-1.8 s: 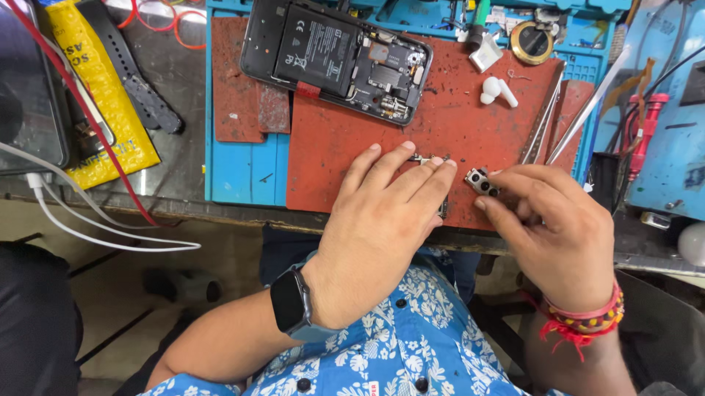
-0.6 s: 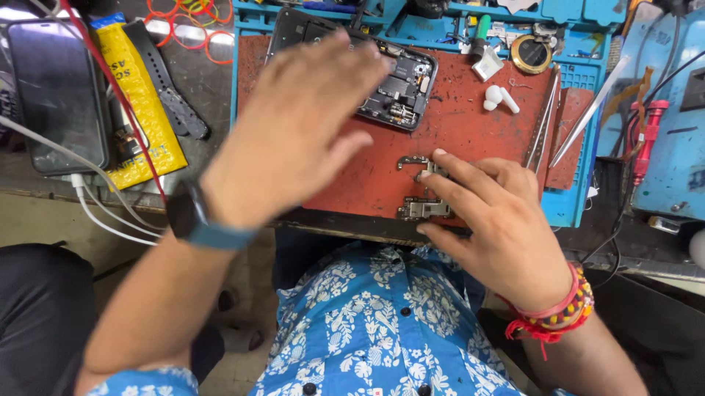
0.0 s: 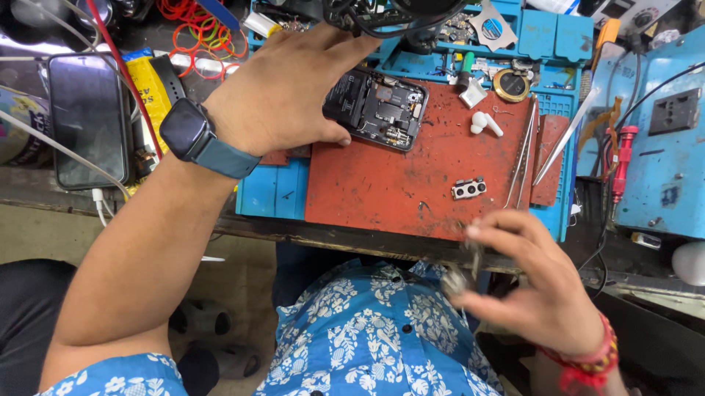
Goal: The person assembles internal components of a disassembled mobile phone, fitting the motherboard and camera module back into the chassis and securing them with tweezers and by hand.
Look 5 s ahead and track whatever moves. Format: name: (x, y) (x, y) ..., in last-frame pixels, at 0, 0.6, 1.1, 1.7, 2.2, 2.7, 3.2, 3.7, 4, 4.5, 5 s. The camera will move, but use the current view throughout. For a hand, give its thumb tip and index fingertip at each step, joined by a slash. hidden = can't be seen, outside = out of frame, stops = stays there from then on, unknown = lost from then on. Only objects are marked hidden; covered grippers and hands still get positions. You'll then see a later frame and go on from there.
opened black phone chassis: (352, 102) (363, 114) (324, 206) (383, 186) (380, 189) stops
phone motherboard: (465, 275) (467, 297) (488, 251) (507, 285) (467, 238) (425, 206) (426, 194) (420, 192) (421, 193) (424, 188) (430, 165)
triple-lens camera module: (468, 189) (468, 189) (468, 189) (468, 189) (468, 189) (468, 189) (468, 189) (468, 189) (469, 155) (466, 167) (468, 189)
left hand: (342, 142)/(376, 38) (342, 162)/(355, 48) (314, 249)/(318, 159) (378, 234)/(399, 157) (386, 232)/(396, 203) (388, 228)/(392, 200) (391, 230)/(395, 200) (397, 225)/(404, 194) (397, 219)/(404, 190) (396, 204)/(405, 177) (406, 183)/(400, 172)
right hand: (458, 302)/(471, 230) (483, 294)/(461, 288) (500, 250)/(478, 247) (512, 285)/(510, 276) (487, 247)/(479, 236) (453, 205)/(434, 182) (442, 237)/(445, 211) (454, 201)/(462, 193) (479, 171)/(480, 161) (471, 188)/(476, 167) (478, 189)/(478, 179)

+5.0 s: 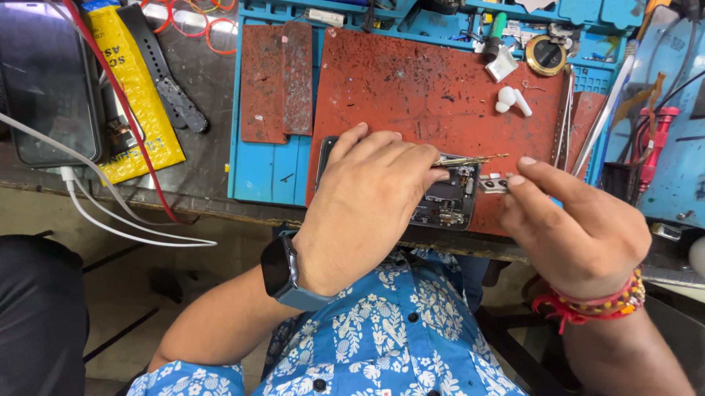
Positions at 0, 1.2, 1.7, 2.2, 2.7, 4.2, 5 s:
phone motherboard: (465, 161) (461, 162) (463, 158) (463, 164) (460, 165) (458, 177) (458, 188)
triple-lens camera module: (495, 184) (465, 168) (460, 165) (463, 168) (491, 154) (459, 180) (454, 178)
left hand: (437, 179)/(429, 166) (439, 181)/(445, 155) (428, 174)/(444, 152) (433, 176)/(441, 157) (427, 175)/(439, 157) (424, 188)/(440, 169) (432, 201)/(439, 177)
right hand: (512, 186)/(515, 177) (471, 163)/(495, 160) (484, 159)/(490, 161) (486, 174)/(520, 146) (508, 155)/(522, 148) (470, 180)/(477, 155) (465, 187)/(475, 162)

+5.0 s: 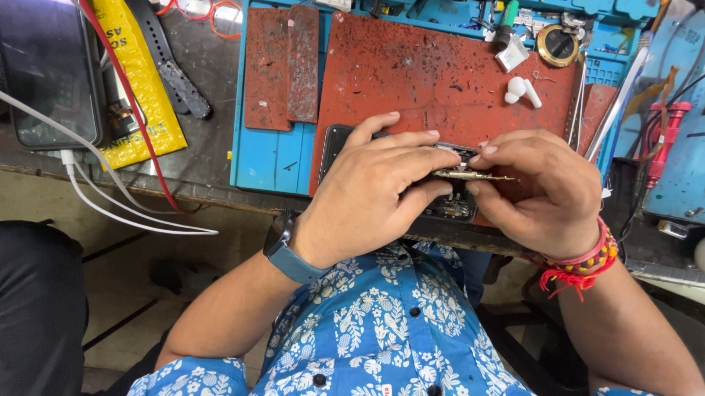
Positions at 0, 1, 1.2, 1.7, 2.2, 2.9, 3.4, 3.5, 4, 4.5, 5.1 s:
phone motherboard: (471, 176) (476, 221) (476, 224) (468, 215) (475, 217) (475, 216) (474, 222) stops
triple-lens camera module: (467, 166) (481, 218) (483, 226) (475, 220) (482, 225) (476, 223) (476, 228) stops
left hand: (445, 189)/(452, 164) (436, 241)/(448, 232) (443, 251)/(452, 238) (441, 234)/(454, 165) (449, 240)/(467, 181) (448, 237)/(465, 181) (456, 235)/(462, 190) (455, 237)/(462, 192) (448, 230)/(453, 188) (450, 236)/(459, 186) (454, 247)/(463, 202)
right hand: (477, 176)/(490, 149) (512, 221)/(536, 182) (526, 224)/(508, 186) (488, 230)/(511, 197) (495, 229)/(523, 194) (489, 234)/(522, 192) (489, 239)/(490, 217) (490, 240)/(489, 216) (489, 236)/(483, 210) (495, 234)/(517, 207) (481, 235)/(509, 195)

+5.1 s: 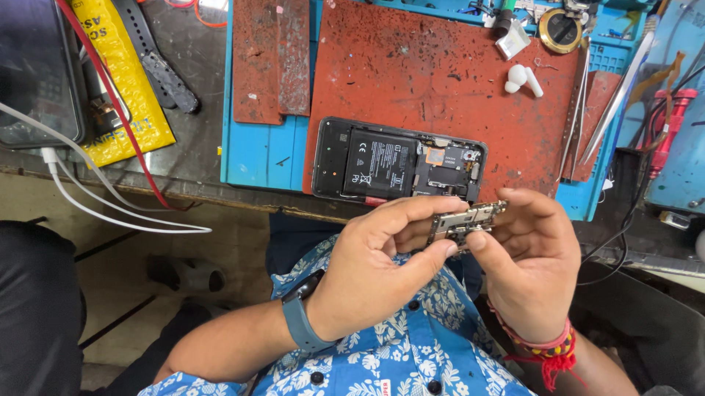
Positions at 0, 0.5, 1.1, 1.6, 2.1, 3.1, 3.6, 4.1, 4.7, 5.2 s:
triple-lens camera module: (469, 231) (481, 230) (475, 230) (472, 231) (475, 231) (471, 225) (491, 231) (479, 236) (474, 238) (471, 238)
left hand: (448, 250)/(457, 203) (448, 245)/(448, 226) (449, 249)/(455, 210) (447, 245)/(460, 212) (446, 248)/(456, 215) (443, 241)/(450, 211) (440, 237)/(446, 207) (442, 242)/(451, 210) stops
right hand: (476, 234)/(505, 194) (494, 236)/(530, 213) (488, 237)/(511, 193) (482, 237)/(518, 194) (485, 238)/(518, 187) (486, 235)/(506, 221) (509, 239)/(533, 220) (490, 244)/(517, 214) (491, 252)/(512, 233) (492, 250)/(509, 241)

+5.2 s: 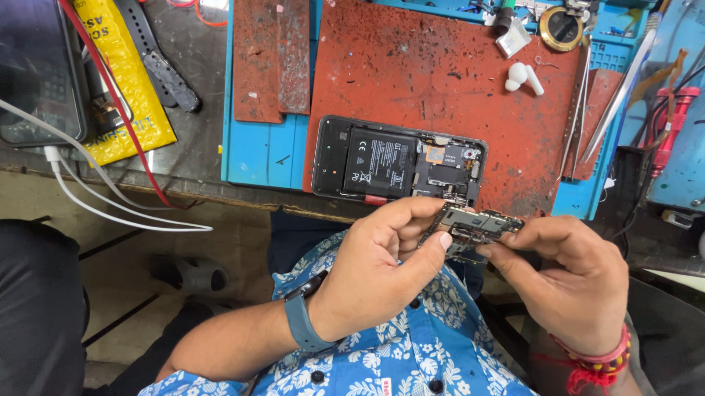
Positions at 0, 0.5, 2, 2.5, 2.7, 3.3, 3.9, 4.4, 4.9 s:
phone motherboard: (474, 229) (476, 225) (480, 247) (497, 261) (500, 269) (485, 254) (474, 256) (487, 264) (478, 261)
triple-lens camera module: (474, 236) (472, 234) hidden (492, 257) (495, 263) hidden hidden hidden hidden
left hand: (444, 242)/(453, 208) (447, 245)/(457, 210) (450, 262)/(473, 234) (452, 271)/(471, 251) (449, 276)/(473, 259) (457, 264)/(469, 234) (459, 271)/(462, 247) stops
right hand: (495, 249)/(512, 240) (493, 247)/(520, 226) (500, 251)/(510, 236) (504, 255)/(518, 246) (508, 256)/(519, 250) (494, 262)/(503, 255) (475, 256)/(484, 250) (480, 259)/(488, 250) (479, 270)/(485, 254)

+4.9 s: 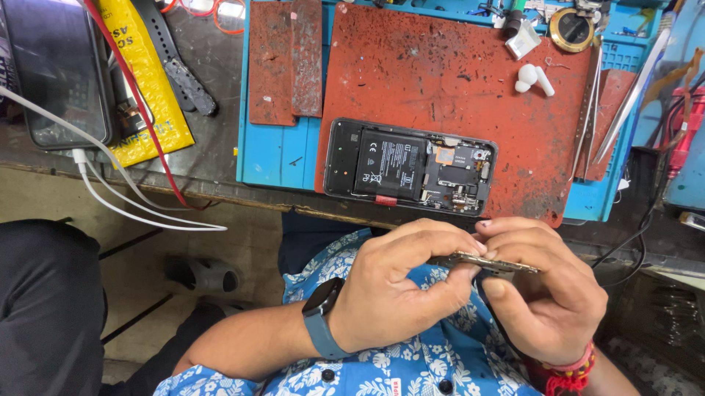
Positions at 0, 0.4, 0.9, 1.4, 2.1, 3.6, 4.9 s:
phone motherboard: (488, 263) (497, 266) (508, 266) (506, 262) (491, 244) (484, 256) (491, 230)
left hand: (470, 272)/(476, 249) (477, 275)/(482, 257) (476, 278)/(490, 259) (468, 282)/(488, 252) (459, 255)/(465, 214) (451, 254)/(470, 228) (464, 265)/(469, 236)
right hand: (489, 271)/(496, 256) (490, 272)/(506, 250) (490, 264)/(501, 254) (490, 259)/(497, 257) (497, 275)/(546, 210) (498, 275)/(509, 216) (471, 251)/(502, 237)

